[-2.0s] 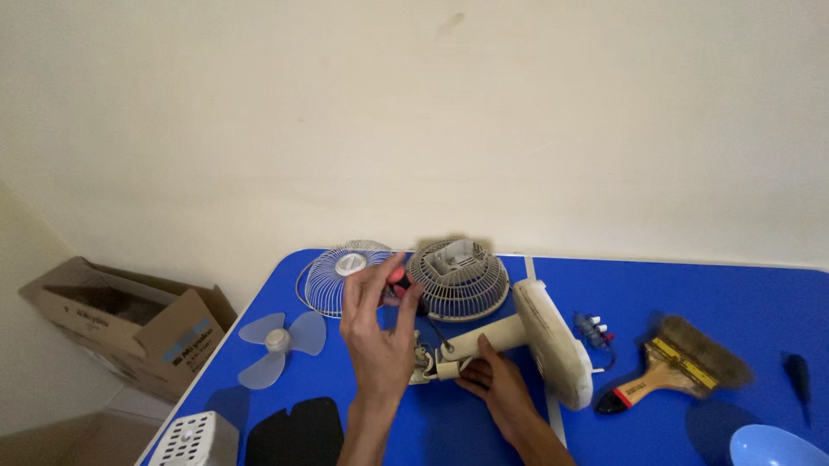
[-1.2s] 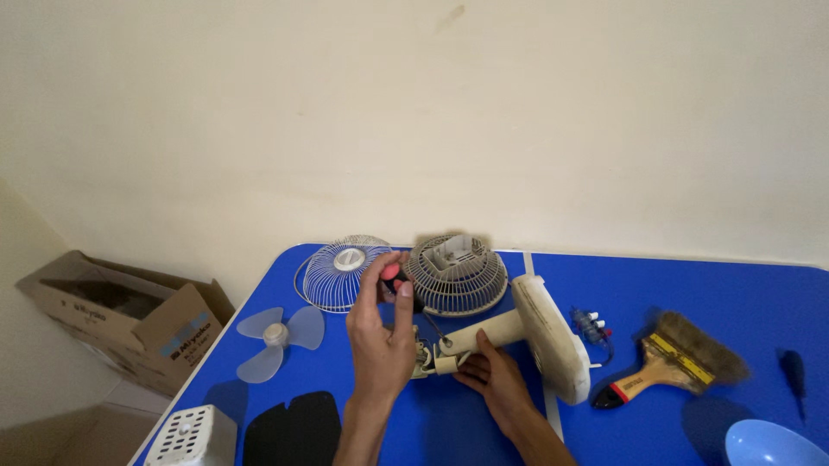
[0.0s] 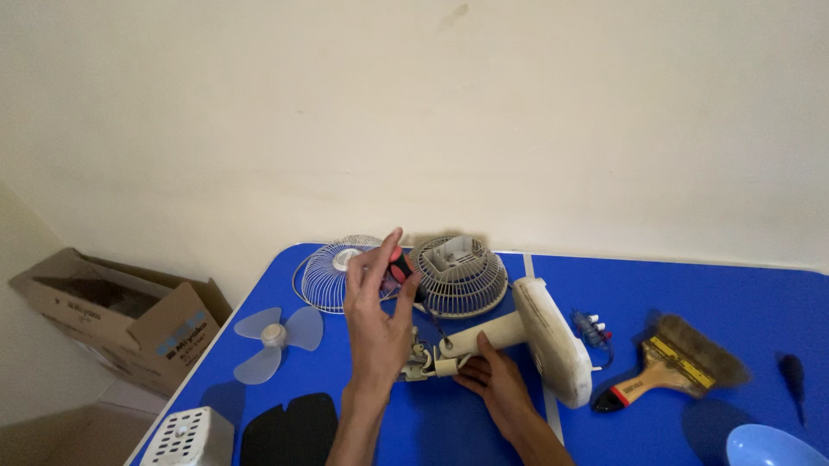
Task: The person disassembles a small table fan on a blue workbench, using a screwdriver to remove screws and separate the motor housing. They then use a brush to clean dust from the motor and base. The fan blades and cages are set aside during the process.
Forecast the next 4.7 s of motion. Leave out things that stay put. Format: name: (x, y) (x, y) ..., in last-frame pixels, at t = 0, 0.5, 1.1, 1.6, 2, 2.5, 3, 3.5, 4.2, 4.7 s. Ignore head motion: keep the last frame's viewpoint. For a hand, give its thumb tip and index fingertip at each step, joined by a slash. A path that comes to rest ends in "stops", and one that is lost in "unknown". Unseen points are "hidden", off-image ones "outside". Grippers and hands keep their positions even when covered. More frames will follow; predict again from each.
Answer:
red and black screwdriver: (416, 291) (419, 293) (425, 305) (421, 304) (421, 306) (422, 307) (431, 309) (422, 316) (416, 311) (420, 309)
left hand: (418, 279)/(401, 237) (432, 273)/(409, 240) (429, 292)/(415, 257) (418, 289)/(405, 252) (425, 294)/(412, 264) (428, 293)/(418, 267) (433, 295)/(426, 263) (430, 302)/(408, 269) (409, 295)/(394, 268) (416, 295)/(401, 265)

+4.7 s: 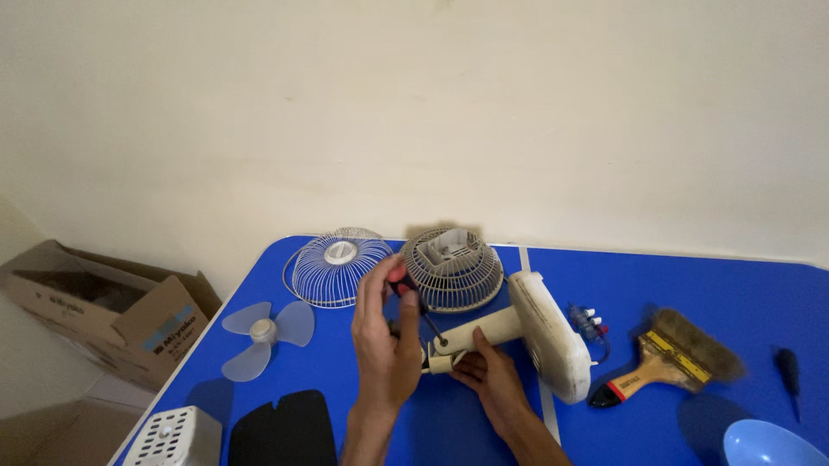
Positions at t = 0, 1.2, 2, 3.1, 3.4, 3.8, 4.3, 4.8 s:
red and black screwdriver: (416, 303) (407, 308) (400, 305) (390, 299) (388, 297) (386, 302) (385, 301) (392, 296)
left hand: (412, 289)/(397, 257) (409, 295)/(384, 265) (387, 293)/(369, 258) (374, 282)/(359, 249) (380, 281)/(355, 248) (387, 279)/(357, 257) (377, 281)/(352, 256) (382, 279)/(359, 246)
right hand: (480, 330)/(456, 346) (480, 328)/(456, 346) (481, 328)/(457, 346) (467, 364)/(461, 332) (465, 349)/(455, 324) stops

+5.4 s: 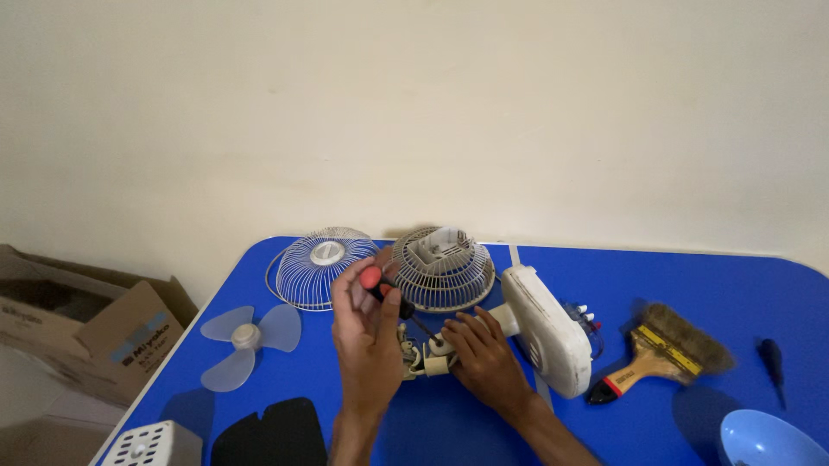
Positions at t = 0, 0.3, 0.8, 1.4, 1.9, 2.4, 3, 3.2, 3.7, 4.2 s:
red and black screwdriver: (402, 306) (417, 306) (412, 298) (414, 299) (410, 301) (405, 308) (484, 374) (566, 411) outside outside
left hand: (395, 289)/(373, 255) (421, 296)/(389, 274) (396, 285)/(371, 254) (411, 283)/(367, 254) (403, 284)/(376, 261) (392, 292)/(365, 261) (442, 342)/(411, 314) (521, 372)/(488, 340) (568, 414)/(564, 398) outside/(692, 433)
right hand: (457, 356)/(447, 330) (455, 358)/(446, 332) (455, 359)/(446, 332) (455, 358)/(448, 332) (456, 357)/(446, 332) (458, 361)/(446, 334) (500, 419)/(520, 372) (526, 441)/(549, 386) outside/(769, 450) outside

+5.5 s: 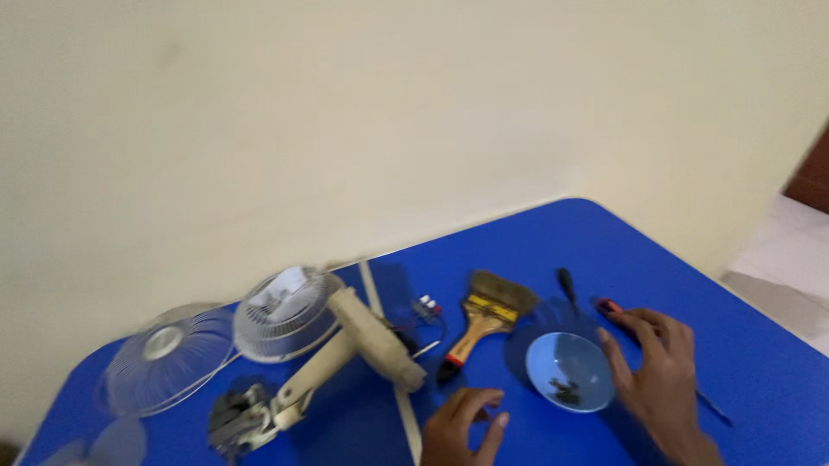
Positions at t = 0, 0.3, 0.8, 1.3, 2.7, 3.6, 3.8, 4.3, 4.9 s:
red and black screwdriver: (652, 344) (574, 327) stops
cream fan body with motor and base: (330, 357) (330, 357) (314, 358) (322, 348) (318, 345) (319, 348) (310, 352) (302, 367) (275, 380)
left hand: (503, 418)/(498, 396) (243, 399)/(245, 393) (192, 410)/(196, 421) (223, 397)/(202, 412) (257, 423)/(206, 409) (255, 423)/(201, 407) (249, 419)/(186, 405) (233, 416)/(162, 397) (214, 409)/(162, 405)
right hand: (604, 335)/(617, 314) (447, 348)/(458, 309) (342, 359)/(355, 346) (355, 366)/(371, 328) (366, 369)/(372, 350) (360, 379)/(367, 361) (349, 399)/(365, 364) (322, 436)/(340, 395) (270, 440)/(285, 402)

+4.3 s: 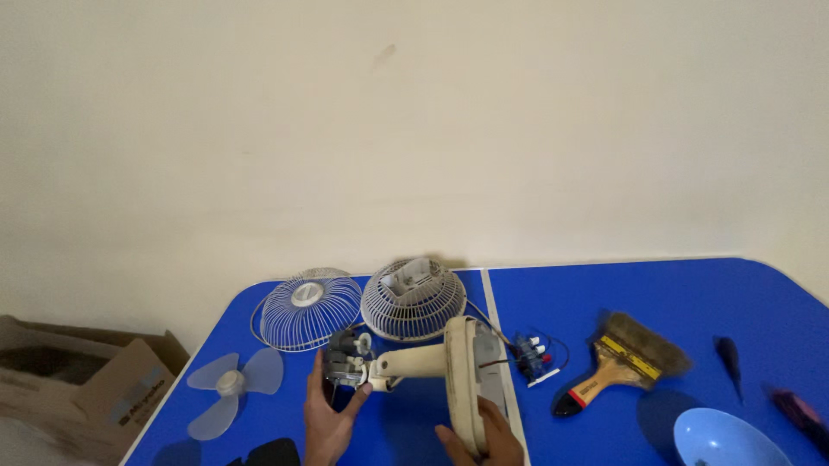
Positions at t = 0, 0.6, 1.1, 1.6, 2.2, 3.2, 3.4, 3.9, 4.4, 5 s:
cream fan body with motor and base: (431, 361) (408, 366) (386, 361) (382, 368) (377, 368) (394, 369) (423, 369) (434, 369) (430, 370) (429, 374)
push-button switch assembly with wires: (531, 355) (531, 355) (531, 355) (531, 355) (502, 362) (526, 356) (529, 358) (524, 354) (525, 357) (527, 361)
left hand: (370, 385)/(319, 350) (356, 374)/(317, 357) (405, 420)/(374, 363) (390, 436)/(374, 379) (392, 438)/(369, 379) (421, 438)/(397, 384) (465, 432)/(425, 381) (336, 338)/(307, 337) (345, 335)/(342, 366) (342, 341)/(333, 360)
right hand: (443, 433)/(464, 400) (407, 418)/(419, 389) (409, 412)/(393, 391) (551, 350)/(536, 351) (496, 375)/(520, 346) (526, 370)/(531, 338) (545, 380)/(537, 341) (538, 353)/(539, 334) (494, 358)/(494, 347) (444, 407)/(457, 362)

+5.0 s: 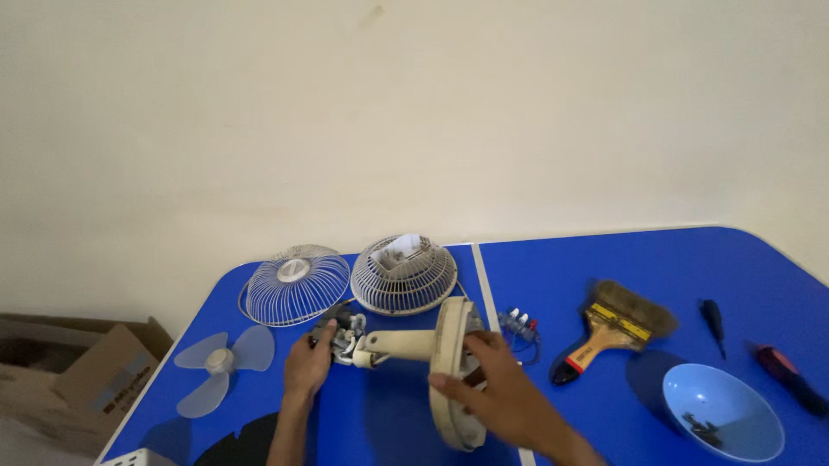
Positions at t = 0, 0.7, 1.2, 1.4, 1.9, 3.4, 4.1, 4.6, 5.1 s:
cream fan body with motor and base: (422, 347) (396, 355) (398, 361) (397, 361) (393, 369) (357, 374) (360, 366) stops
push-button switch assembly with wires: (518, 325) (518, 325) (519, 335) (520, 333) (509, 337) (426, 414) (411, 421) (404, 419) (410, 425)
left hand: (333, 320)/(325, 339) (315, 326)/(293, 323) (376, 349)/(363, 327) (430, 387)/(397, 342) (402, 407)/(388, 358) outside/(311, 454) (384, 465)/(369, 418) (390, 463)/(376, 413) (391, 464)/(368, 413)
right hand: (438, 378)/(450, 333) (403, 393)/(425, 354) (523, 331)/(536, 316) (520, 335)/(530, 333) (508, 338)/(523, 333) (439, 439)/(437, 413) (425, 438)/(414, 404) (412, 431)/(413, 377) (418, 433)/(415, 395)

